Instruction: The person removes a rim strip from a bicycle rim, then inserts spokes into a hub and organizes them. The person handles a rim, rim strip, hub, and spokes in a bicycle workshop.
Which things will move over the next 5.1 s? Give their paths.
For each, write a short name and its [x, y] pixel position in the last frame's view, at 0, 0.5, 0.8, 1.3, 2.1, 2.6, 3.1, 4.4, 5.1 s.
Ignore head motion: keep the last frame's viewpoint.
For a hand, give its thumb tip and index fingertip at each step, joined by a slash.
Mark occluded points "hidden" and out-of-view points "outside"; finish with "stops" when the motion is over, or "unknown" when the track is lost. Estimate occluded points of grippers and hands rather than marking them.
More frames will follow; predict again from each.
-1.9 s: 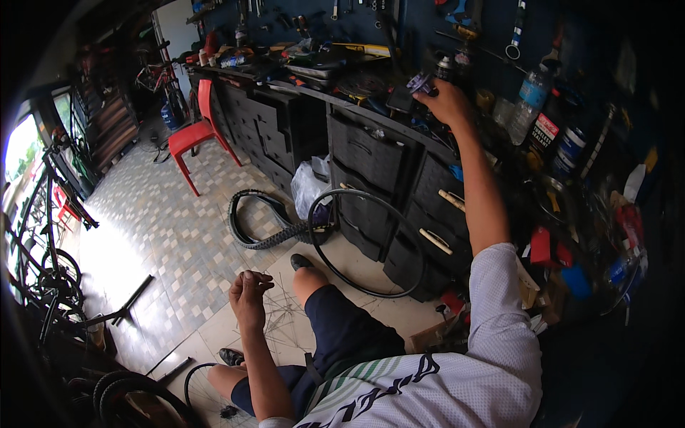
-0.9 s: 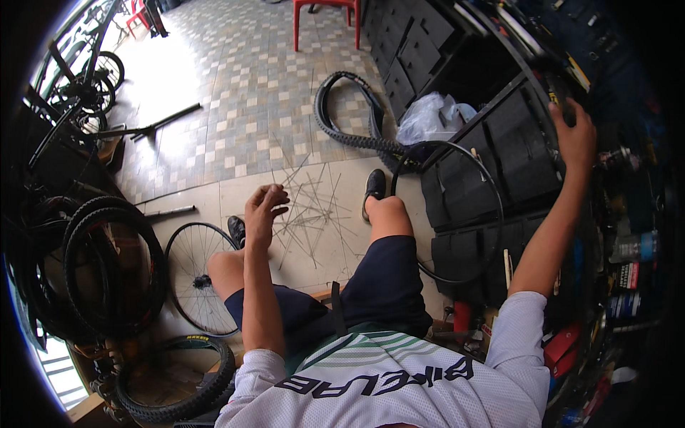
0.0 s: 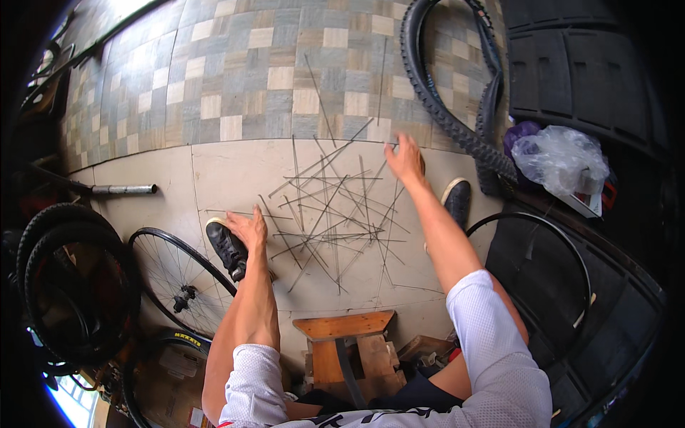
bundle of black spokes: [334, 214] [339, 211] [334, 211] [344, 209] [345, 204] [345, 206] [350, 181] [335, 185] [336, 170]
left hand: [257, 205]/[227, 210] [330, 200]/[310, 184] [299, 195]/[289, 178] [300, 143]/[290, 117] [305, 238]/[292, 226] [306, 263]/[302, 253] [308, 206]/[294, 180] [317, 206]/[308, 182] [304, 172]/[302, 163]
right hand: [386, 142]/[398, 129] [339, 147]/[323, 132] [368, 209]/[375, 193] [417, 281]/[414, 287] [359, 240]/[361, 236] [386, 200]/[405, 184] [379, 173]/[368, 137] [366, 180]/[355, 160] [367, 175]/[370, 166]

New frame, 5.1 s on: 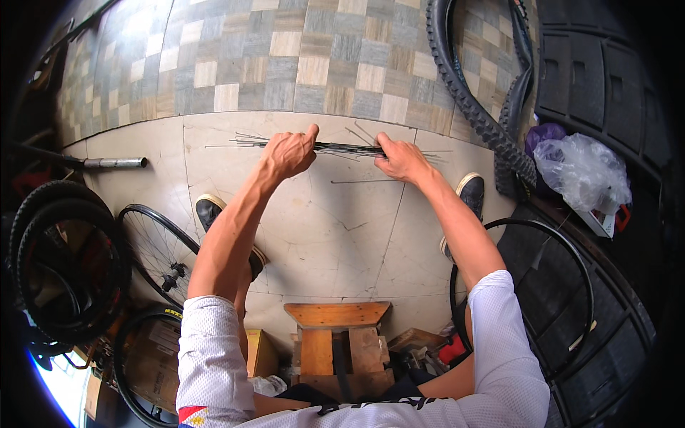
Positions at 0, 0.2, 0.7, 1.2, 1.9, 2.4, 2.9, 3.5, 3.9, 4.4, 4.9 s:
bundle of black spokes: [342, 149] [350, 160] [344, 176] [360, 177] [423, 209] [452, 213] [453, 207] [447, 214] [434, 221] [356, 203] [356, 208]
left hand: [306, 148]/[304, 138] [319, 167]/[315, 151] [315, 162]/[319, 147] [328, 183]/[327, 164] [417, 193]/[402, 188] [441, 216]/[433, 205] [453, 232]/[450, 205] [457, 211]/[449, 205] [438, 211]/[429, 208] [397, 207]/[389, 206] [399, 209]/[389, 207]
right hand: [376, 158]/[381, 148] [384, 174]/[387, 160] [383, 185]/[377, 172] [404, 178]/[402, 168] [448, 243]/[453, 215] [449, 240]/[480, 212] [469, 215]/[479, 212] [457, 237]/[463, 214] [432, 242]/[439, 223] [386, 241]/[393, 222] [392, 238]/[398, 222]

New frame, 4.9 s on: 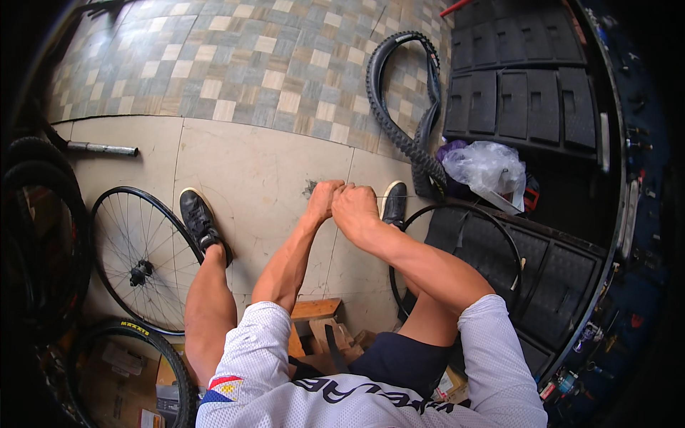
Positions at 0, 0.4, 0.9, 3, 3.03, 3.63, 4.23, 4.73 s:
bundle of black spokes: [319, 190] [322, 188] [332, 177] [379, 157] [382, 155] [372, 147] [366, 142] [387, 173]
left hand: [348, 193]/[340, 193] [352, 195]/[346, 192] [339, 132]/[334, 159] [401, 170]/[368, 188] [400, 168]/[365, 186] [383, 157]/[354, 172] [382, 153]/[351, 173] [410, 175]/[377, 196]
right hand: [347, 205]/[350, 194] [353, 207]/[355, 198] [371, 221]/[394, 178] [616, 116]/[606, 102] [632, 127]/[624, 111] [469, 139]/[470, 119] [580, 70]/[566, 65] [546, 100]/[534, 91]

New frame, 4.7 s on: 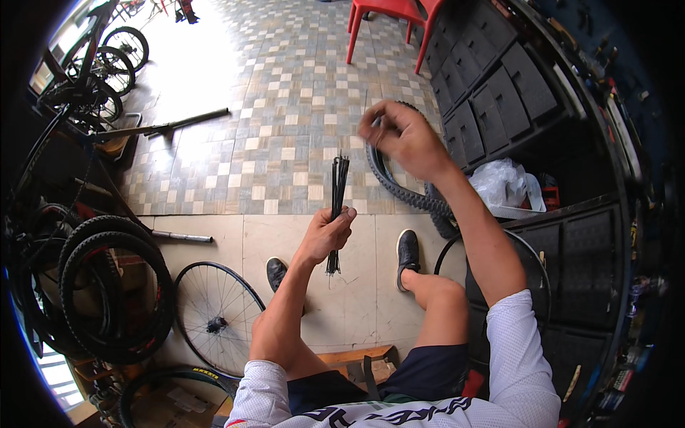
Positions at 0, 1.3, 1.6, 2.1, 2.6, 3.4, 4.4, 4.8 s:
bundle of black spokes: [337, 212] [344, 219] [339, 219] [345, 221] [351, 225] [351, 221] stops
left hand: [352, 209]/[336, 226] [358, 218]/[341, 235] [349, 215]/[333, 235] [357, 222]/[340, 240] [364, 228]/[346, 243] [346, 209]/[348, 245] [349, 211]/[354, 241] [353, 216]/[351, 241]
right hand: [361, 130]/[363, 128] [491, 42]/[466, 47] [377, 149]/[374, 134] [369, 159]/[369, 151] [464, 67]/[446, 70] [367, 179]/[365, 162] [386, 127]/[388, 120] [421, 88]/[408, 104]

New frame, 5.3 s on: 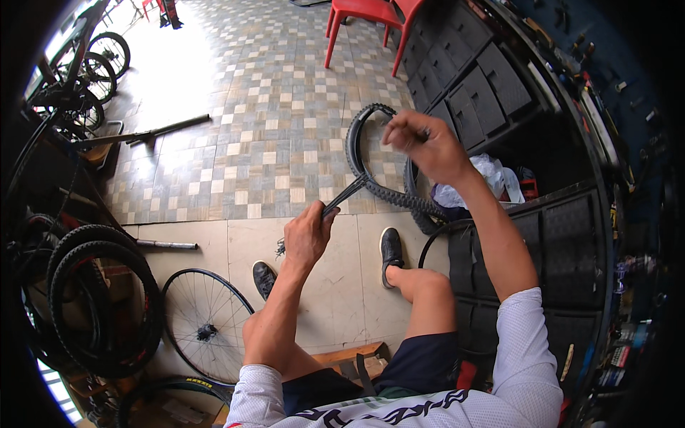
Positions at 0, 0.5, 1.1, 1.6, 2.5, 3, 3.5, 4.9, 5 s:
bundle of black spokes: [326, 209] [332, 214] [328, 213] [330, 206] [330, 210] [330, 211] [339, 212] [332, 222] [336, 222]
left hand: [335, 210]/[319, 217] [338, 216]/[324, 222] [334, 213]/[320, 216] [339, 209]/[323, 219] [332, 213]/[318, 218] [338, 213]/[322, 219] [345, 217]/[331, 227] [329, 215]/[326, 244] [330, 214]/[328, 246]
right hand: [389, 142]/[391, 142] [376, 202]/[364, 187] [375, 184]/[377, 173] [383, 139]/[383, 146] [384, 171]/[378, 163] [379, 192]/[368, 184] [371, 194]/[364, 183] [415, 108]/[400, 123] [387, 139]/[382, 139]

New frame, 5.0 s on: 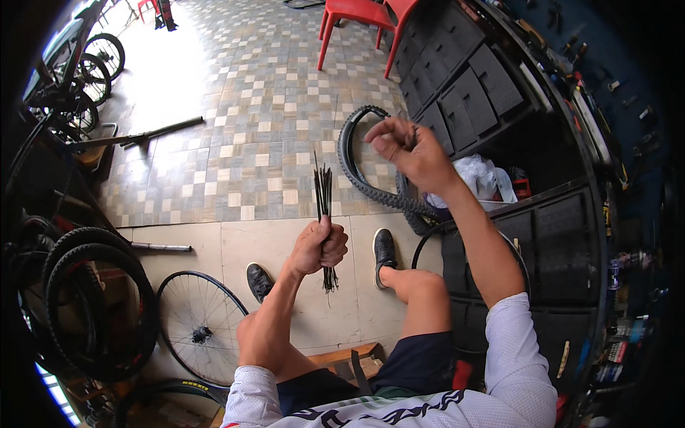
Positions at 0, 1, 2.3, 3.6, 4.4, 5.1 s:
bundle of black spokes: [325, 223] [325, 223] [328, 230] [292, 225] [321, 251] [383, 281]
left hand: [319, 215]/[318, 246] [324, 212]/[334, 242] [336, 223]/[333, 246] [285, 200]/[297, 220] [359, 256]/[354, 294] [428, 306]/[416, 306]
right hand: [374, 139]/[369, 140] [337, 188]/[340, 178] [459, 51]/[454, 57] [343, 325]/[314, 263] [398, 262]/[338, 250] [386, 328]/[377, 318]

